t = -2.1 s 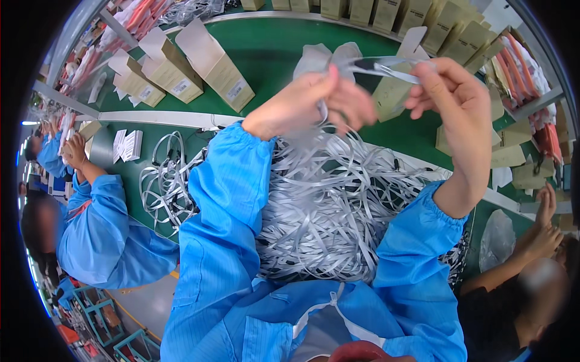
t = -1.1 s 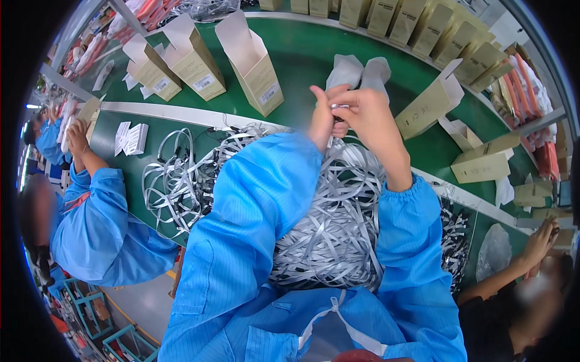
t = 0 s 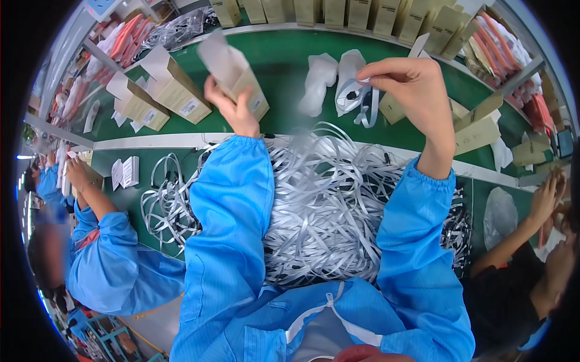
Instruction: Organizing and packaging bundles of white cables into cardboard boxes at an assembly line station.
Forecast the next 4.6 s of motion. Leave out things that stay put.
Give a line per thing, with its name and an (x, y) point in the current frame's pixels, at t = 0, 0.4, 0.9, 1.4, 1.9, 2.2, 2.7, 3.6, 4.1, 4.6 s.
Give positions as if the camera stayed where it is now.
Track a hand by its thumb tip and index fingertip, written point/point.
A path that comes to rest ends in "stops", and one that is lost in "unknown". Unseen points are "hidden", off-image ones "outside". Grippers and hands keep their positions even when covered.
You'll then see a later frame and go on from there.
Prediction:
white flat cable with black end: (359, 98) (335, 86) hidden hidden hidden hidden hidden hidden hidden hidden
white flat cable with black end: hidden hidden hidden (330, 122) (333, 119) (326, 116) (276, 109) (376, 114) (298, 87) (293, 64)
small tan cardboard box: (236, 80) (305, 105) (294, 96) (316, 81) (401, 93) stops
left hand: (251, 84)/(208, 80) (333, 123)/(300, 80) (323, 111)/(285, 77) (305, 115)/(304, 120) (322, 125)/(323, 123) (310, 115)/(314, 115) (269, 130)/(319, 104) (301, 140)/(301, 154) (281, 66)/(307, 59) (259, 70)/(275, 69)
right hand: (373, 80)/(363, 73) (353, 68)/(341, 58) (300, 93)/(294, 72) (315, 67)/(317, 54) (330, 58)/(325, 37) (318, 77)/(320, 73) (279, 88)/(291, 92) (463, 33)/(446, 41) (284, 108)/(291, 89) (316, 53)/(315, 74)

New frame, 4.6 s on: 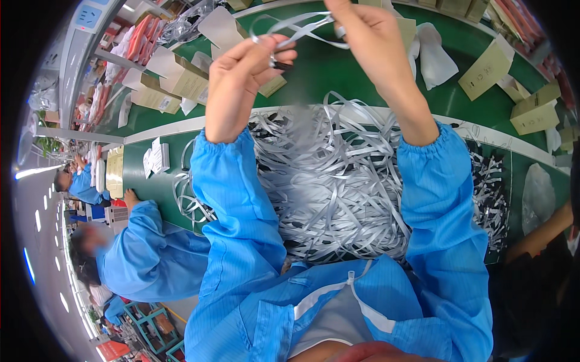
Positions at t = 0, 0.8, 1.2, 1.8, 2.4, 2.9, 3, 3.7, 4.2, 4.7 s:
white flat cable with black end: (297, 29) (295, 62) (329, 48) (349, 48) (302, 35) (277, 31) (278, 30) (325, 54) hidden hidden
small tan cardboard box: (231, 38) (231, 38) (231, 38) (231, 38) (272, 62) (289, 64) (289, 63) (323, 71) (327, 68) (349, 63)
left hand: (261, 40)/(278, 37) (309, 91)/(310, 99) (322, 81)/(326, 87) outside outside outside outside outside outside (283, 354)/outside
right hand: (317, 14)/(322, 36) (261, 80)/(265, 66) (333, 20)/(322, 23) outside/(327, 25) outside (260, 42)/(279, 24) (259, 42)/(278, 24) (317, 29)/(319, 27) (315, 27)/(321, 28) (333, 17)/(350, 27)

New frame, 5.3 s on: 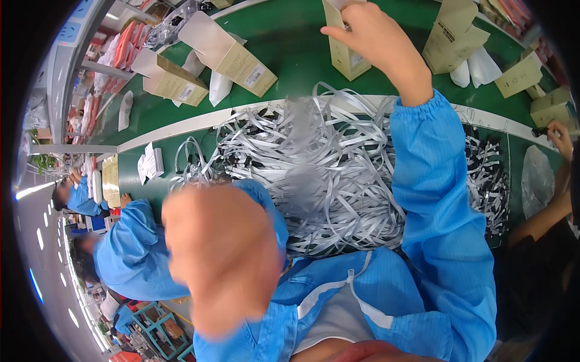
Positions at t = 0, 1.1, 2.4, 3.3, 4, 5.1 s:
white flat cable with black end: hidden hidden (228, 56) (293, 33) (285, 109) hidden
small tan cardboard box: (347, 51) (397, 82) stops
small tan cardboard box: (236, 62) (236, 62) (236, 62) (236, 62) (236, 62) (315, 74)
left hand: (266, 271)/(272, 274) (336, 102)/(348, 73) (122, 81)/(90, 86) (263, 11)/(310, 6) (228, 17)/(306, 26) (343, 69)/(298, 13)
right hand: (332, 30)/(350, 23) (330, 25)/(348, 19) (304, 87)/(300, 81) (350, 28)/(346, 26) (280, 59)/(277, 51) (342, 43)/(338, 25)

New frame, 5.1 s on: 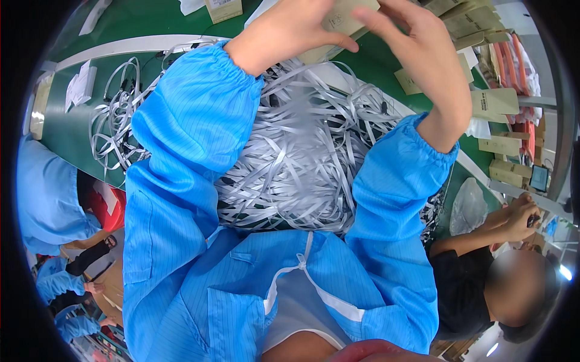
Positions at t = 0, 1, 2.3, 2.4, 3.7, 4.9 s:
small tan cardboard box: (340, 25) (422, 51) (422, 51) (422, 51) hidden hidden
clear plastic bag: hidden hidden hidden hidden (179, 225) (185, 213)
left hand: (353, 38)/outside outside outside outside (264, 218)/(237, 165) (203, 230)/(204, 232)
right hand: (372, 15)/outside (342, 3)/outside (398, 4)/outside outside (349, 6)/(363, 6) (292, 63)/(307, 61)

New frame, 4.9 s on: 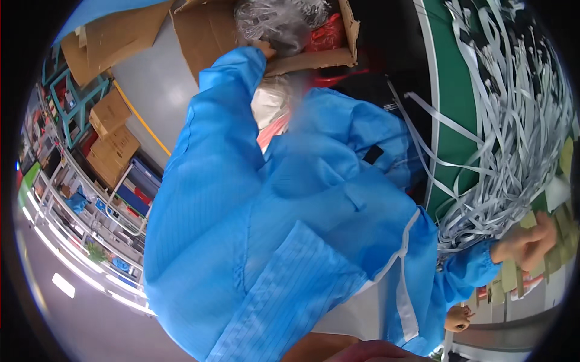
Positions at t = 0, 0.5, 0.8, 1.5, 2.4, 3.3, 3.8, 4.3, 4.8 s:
bundle of white cables with red tie: hidden hidden hidden (280, 36) (261, 50) (103, 41) hidden (520, 243) (512, 236)
clear plastic bag: (272, 23) (271, 32) (278, 40) (277, 30) (319, 44) stops
yellow bundle tie: hidden hidden hidden hidden hidden hidden (490, 87) (500, 104) (515, 134)
left hand: (273, 53)/(270, 54) (263, 31)/(260, 25) (282, 55)/(281, 54) (285, 51)/(285, 44) (231, 82)/(218, 89) (48, 263)/(43, 257) unknown
right hand: (549, 224)/(546, 214) (426, 46)/(432, 47) (420, 37)/(433, 38) (423, 43)/(431, 42) (396, 38)/(422, 49) (270, 42)/(268, 22) (569, 160)/(570, 165) (486, 275)/(491, 276) (488, 282)/(486, 286)

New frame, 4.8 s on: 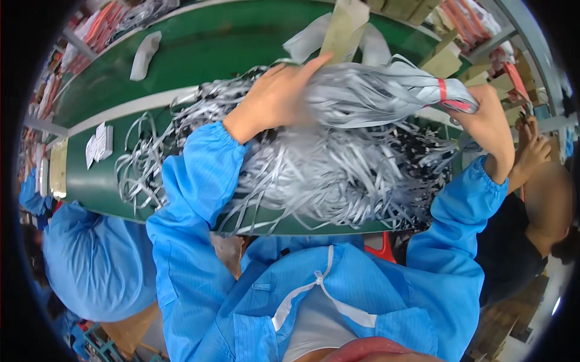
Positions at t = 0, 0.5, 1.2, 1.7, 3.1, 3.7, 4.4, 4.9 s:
bundle of white cables with red tie: (362, 95) (316, 113) (291, 125) stops
red utility knife: hidden hidden hidden hidden (277, 137) (294, 138) (324, 125) (371, 75)
yellow bundle tie: (264, 120) (242, 129) (229, 131) (229, 131) (235, 139) (241, 137) (237, 136) hidden
left hand: (309, 110)/(321, 63) (218, 135)/(234, 111) (196, 120)/(200, 111) (196, 114)/(197, 107) (235, 146)/(232, 145) (236, 147)/(233, 145) (230, 146)/(227, 145) (237, 68)/(231, 68)
right hand: (446, 108)/(459, 106) (417, 123)/(425, 110) unknown

